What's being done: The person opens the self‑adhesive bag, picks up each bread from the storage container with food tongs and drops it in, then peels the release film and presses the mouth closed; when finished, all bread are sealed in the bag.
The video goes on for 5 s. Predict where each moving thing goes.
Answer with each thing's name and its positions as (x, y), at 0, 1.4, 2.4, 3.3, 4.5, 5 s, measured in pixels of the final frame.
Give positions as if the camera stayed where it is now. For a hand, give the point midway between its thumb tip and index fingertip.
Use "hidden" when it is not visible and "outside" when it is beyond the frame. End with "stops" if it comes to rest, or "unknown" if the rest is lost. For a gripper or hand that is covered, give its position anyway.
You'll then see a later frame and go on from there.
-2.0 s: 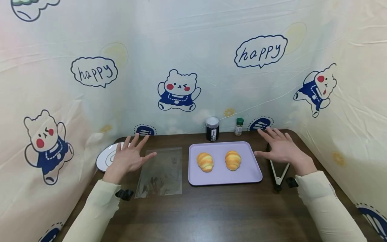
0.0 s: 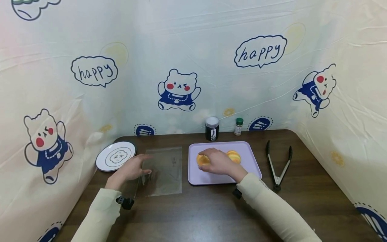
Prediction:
clear plastic bag: (162, 172) (164, 171) (166, 174) (166, 174) (166, 174) (170, 175)
left hand: (146, 164) (144, 170) (145, 172) (145, 174) (149, 160) (157, 159)
right hand: (193, 161) (174, 175) (174, 178) (175, 177) (189, 156) (191, 155)

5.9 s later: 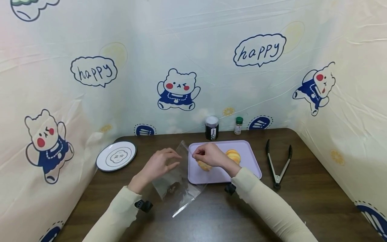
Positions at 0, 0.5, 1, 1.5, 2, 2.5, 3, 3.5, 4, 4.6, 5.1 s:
clear plastic bag: (178, 180) (180, 181) (177, 178) (175, 176) (171, 174) (170, 172) stops
left hand: (174, 162) (185, 161) (184, 161) (179, 164) (174, 163) (174, 161) (174, 160) (179, 162) stops
right hand: (187, 158) (185, 159) (185, 159) (187, 158) (189, 158) (189, 160) (189, 161) (189, 161) (199, 156) (230, 150) (255, 154)

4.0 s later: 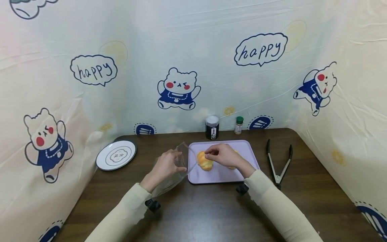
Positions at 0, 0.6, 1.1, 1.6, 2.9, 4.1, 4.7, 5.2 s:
black-tipped metal food tongs: (279, 165) (279, 165) (279, 165) (279, 165) (280, 158) (265, 147) (240, 156) (232, 160)
right hand: (200, 156) (231, 150) (255, 154) (274, 162) (279, 168) (265, 152) (241, 158) (231, 162)

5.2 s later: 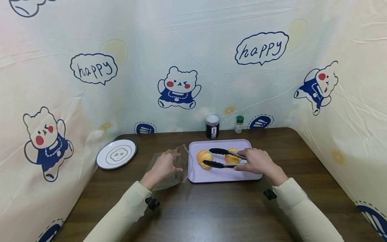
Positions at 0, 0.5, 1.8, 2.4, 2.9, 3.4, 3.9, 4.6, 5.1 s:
black-tipped metal food tongs: (233, 160) (231, 160) (229, 155) (220, 161) (220, 162) (221, 164) (219, 165) (217, 166) (217, 168)
golden croissant bread: (205, 159) (205, 160) (198, 151) (188, 160) (190, 163) (191, 165) (191, 168) (190, 170) (190, 175)
right hand: (231, 162) (230, 163) (230, 158) (223, 162) (223, 164) (223, 165) (221, 167) (218, 167) (217, 169)

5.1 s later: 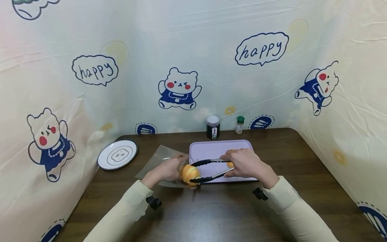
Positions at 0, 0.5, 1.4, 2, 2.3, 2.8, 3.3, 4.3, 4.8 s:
golden croissant bread: (190, 175) (189, 173) (189, 171) (187, 172) (186, 171) (186, 169) (185, 170) (186, 166) (186, 171)

